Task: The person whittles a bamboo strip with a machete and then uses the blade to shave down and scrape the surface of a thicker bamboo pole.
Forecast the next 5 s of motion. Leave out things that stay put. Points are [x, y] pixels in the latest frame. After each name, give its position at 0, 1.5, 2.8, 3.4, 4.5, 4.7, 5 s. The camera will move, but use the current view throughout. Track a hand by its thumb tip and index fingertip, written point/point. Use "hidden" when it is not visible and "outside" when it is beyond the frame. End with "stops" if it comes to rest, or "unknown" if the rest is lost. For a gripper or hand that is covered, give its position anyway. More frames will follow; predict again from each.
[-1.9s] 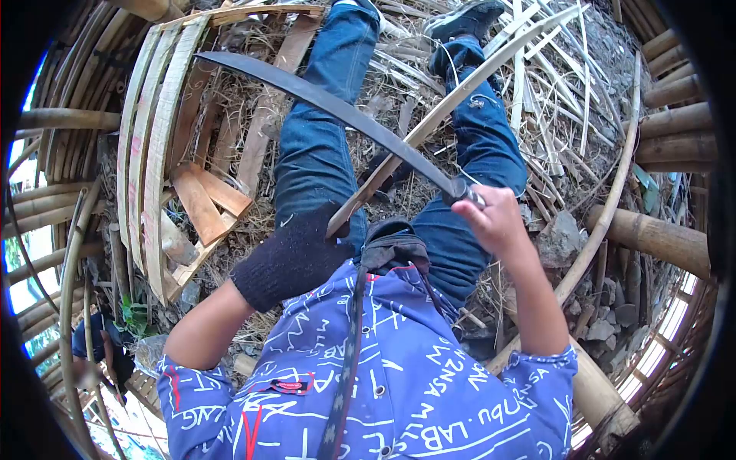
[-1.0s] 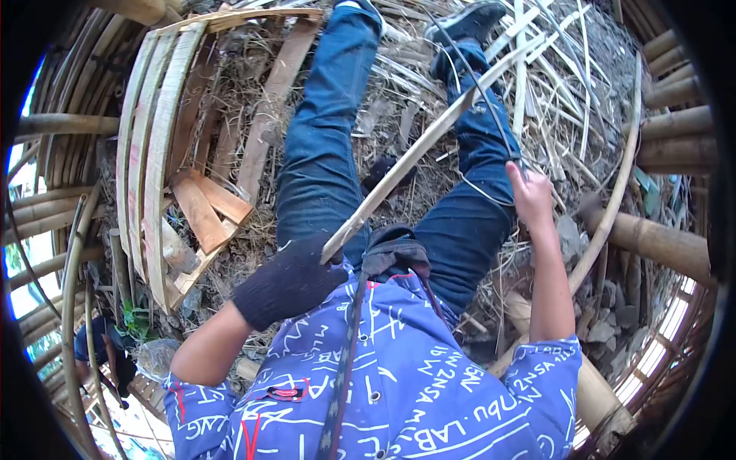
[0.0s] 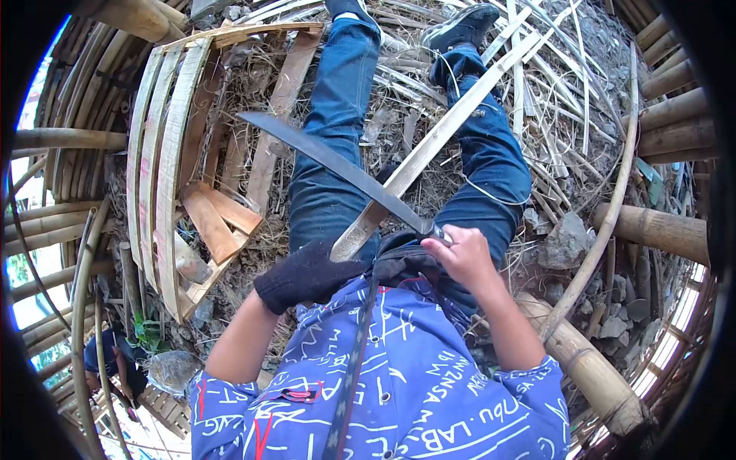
machete: [348, 172] [383, 162] [414, 164] [448, 151] [597, 197] [603, 229] [605, 228]
long split bamboo strip: [423, 153] [372, 140] [377, 134] [398, 114] [469, 65] [445, 93] [435, 109]
left hand: [365, 268]/[355, 270] [295, 203]/[276, 184] [307, 221]/[286, 200] [319, 233]/[310, 232] [574, 168]/[558, 173] [546, 187]/[543, 187] [520, 210]/[514, 203]
right hand: [425, 235]/[447, 242] [414, 239]/[422, 264] [421, 236]/[429, 251] [434, 246]/[441, 263] [498, 293]/[496, 281] [514, 277]/[518, 271] [520, 265]/[525, 255]

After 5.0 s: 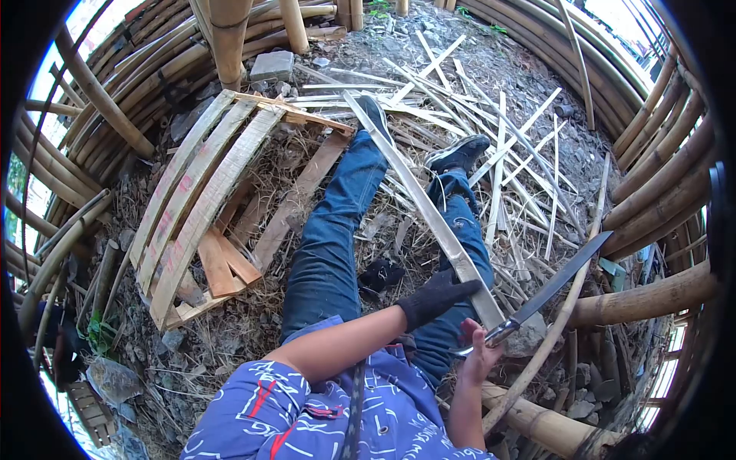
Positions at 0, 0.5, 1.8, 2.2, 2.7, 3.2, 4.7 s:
machete: [546, 293] [543, 300] [562, 336] [554, 328] [513, 283] [423, 242] [325, 232]
long split bamboo strip: [428, 212] [424, 221] [422, 200] [421, 206] [361, 265] [342, 276] [387, 249]
left hand: [478, 281]/[475, 281] [469, 294]/[465, 298] [426, 201]/[421, 191] [493, 225]/[466, 198] [353, 283]/[335, 275] [308, 321]/[291, 305] [375, 314]/[364, 309]
right hand: [479, 325]/[483, 322] [474, 325]/[482, 316] [563, 354]/[556, 347] [542, 351]/[536, 351] [455, 326]/[464, 323] [411, 321]/[414, 328] [387, 289]/[410, 289]

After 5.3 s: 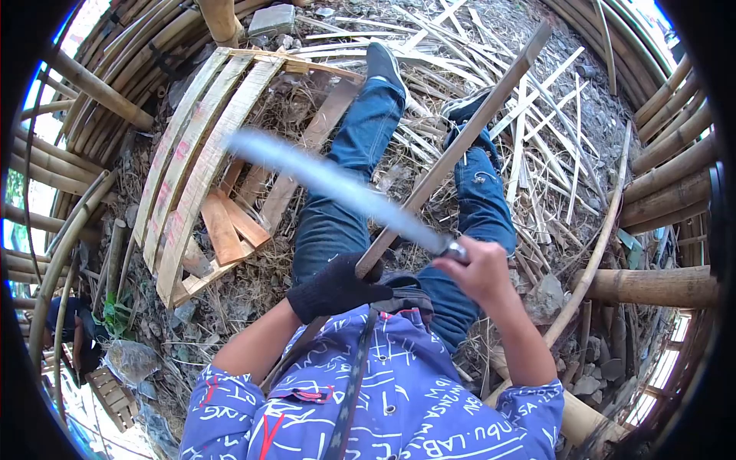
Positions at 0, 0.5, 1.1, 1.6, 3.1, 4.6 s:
machete: [351, 193] [352, 233] [363, 195] [369, 185] [417, 142] [504, 102]
long split bamboo strip: [408, 209] [424, 216] [409, 195] [428, 187] [435, 172] [430, 196]
left hand: [386, 295]/[366, 285] [386, 305]/[367, 290] [367, 304]/[345, 293] [367, 305]/[343, 292] [347, 315]/[327, 306] [334, 325]/[318, 318]
right hand: [436, 256]/[465, 251] [440, 273]/[478, 255] [447, 260]/[485, 252] [466, 242]/[499, 237] [507, 206]/[534, 205] [534, 179]/[549, 193]

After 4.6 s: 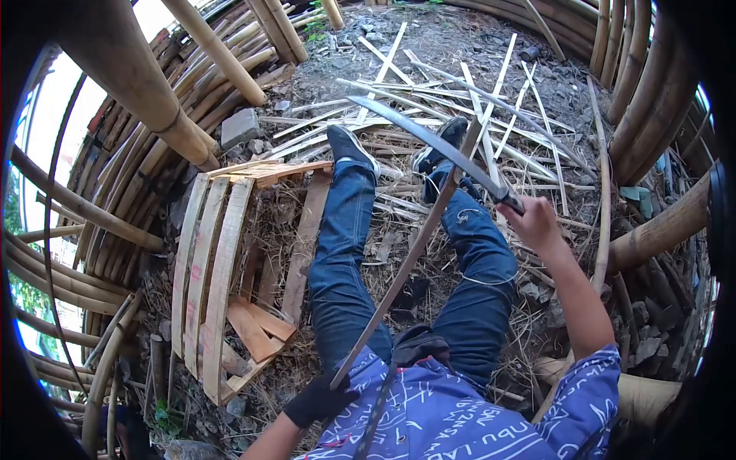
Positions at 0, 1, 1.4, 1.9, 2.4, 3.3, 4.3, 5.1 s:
machete: [443, 147] [344, 238] [328, 277] [358, 281] [396, 252] [372, 276] [391, 249] [382, 324]
long split bamboo strip: [412, 259] [373, 250] [391, 269] [402, 275] [390, 282] [407, 262] [301, 225] [292, 298]
left hand: [360, 391]/[344, 389] [375, 334]/[368, 337] [396, 351]/[385, 344] [405, 366]/[384, 358] [380, 375]/[362, 366] [377, 370]/[361, 362] [319, 301]/[316, 308] [316, 370]/[310, 364]
right hand: [494, 207]/[518, 210] [394, 316]/[409, 335] [408, 317]/[440, 307] [443, 308]/[476, 285] [468, 282]/[500, 262] [459, 293]/[490, 276] [424, 317]/[433, 331] [415, 392]/[426, 400]

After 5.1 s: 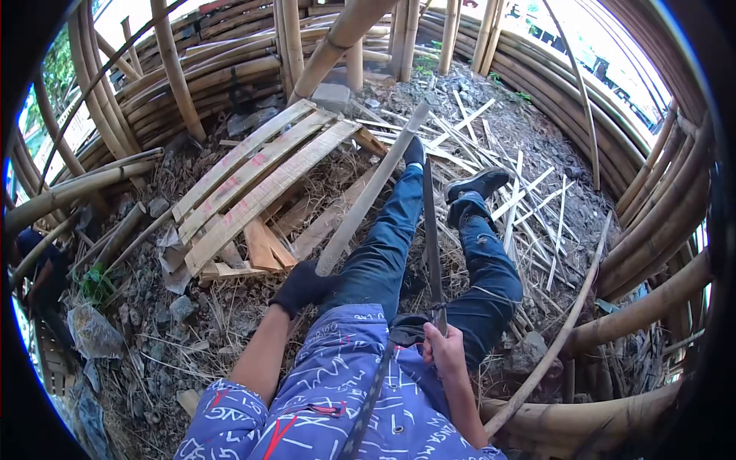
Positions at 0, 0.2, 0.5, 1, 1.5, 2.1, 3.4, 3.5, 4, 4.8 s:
machete: [432, 247] [436, 254] [453, 250] [500, 208] [549, 202] [579, 221] [453, 218] [437, 215] [495, 188] [490, 204]
long split bamboo strip: [362, 207] [378, 208] [392, 234] [419, 195] [412, 198] [400, 200] [408, 191] [407, 184] [414, 167] [430, 180]
thin curled bamboo shaving: [497, 296] [497, 296] [497, 296] [497, 296] [476, 293] [512, 300] hidden hidden hidden hidden
left hand: [340, 276]/[331, 274] [350, 278]/[339, 275] [363, 299]/[354, 294] [383, 262]/[378, 261] [381, 251]/[376, 250] [374, 248]/[367, 247] [381, 232]/[373, 225] [377, 229]/[370, 222] [378, 225]/[367, 221] [412, 215]/[406, 213]
right hand: [426, 321]/[429, 335] [428, 334]/[430, 347] [433, 346]/[437, 356] [489, 280]/[491, 289] [501, 250]/[502, 256] [572, 245]/[573, 246] [445, 265]/[445, 262] [436, 261]/[434, 258] [460, 243]/[462, 230] [460, 255]/[462, 247]

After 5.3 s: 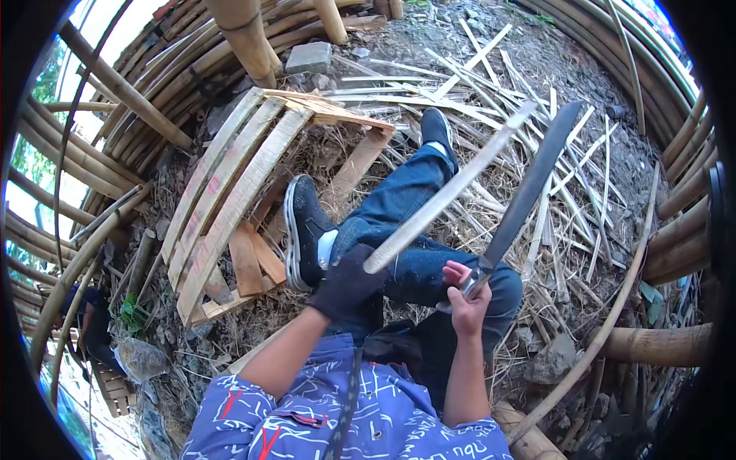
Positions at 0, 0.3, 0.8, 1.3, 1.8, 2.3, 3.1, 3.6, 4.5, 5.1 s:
machete: [523, 201] [504, 187] [496, 196] [496, 181] [405, 197] [357, 216] [376, 196] [356, 237] [531, 231] [377, 203]
long split bamboo strip: [420, 222] [446, 252] [426, 267] [436, 265] [422, 191] [404, 207] [418, 202] [422, 215] [417, 189] [442, 175]
left hand: [385, 267]/[375, 253] [399, 292]/[394, 274] [355, 314]/[341, 298] [337, 333]/[322, 317] [328, 288]/[306, 286] [309, 291]/[286, 286] [318, 290]/[296, 285] [325, 297]/[303, 290] [330, 280]/[307, 280] [358, 302]/[352, 290]
right hand: [450, 282]/[458, 275] [443, 286]/[446, 270] [445, 287]/[452, 275] [458, 290]/[459, 271] [438, 300]/[452, 289] [437, 289]/[458, 277] [444, 285]/[466, 284] [443, 293]/[475, 279] [523, 266]/[524, 289] [446, 279]/[466, 280]

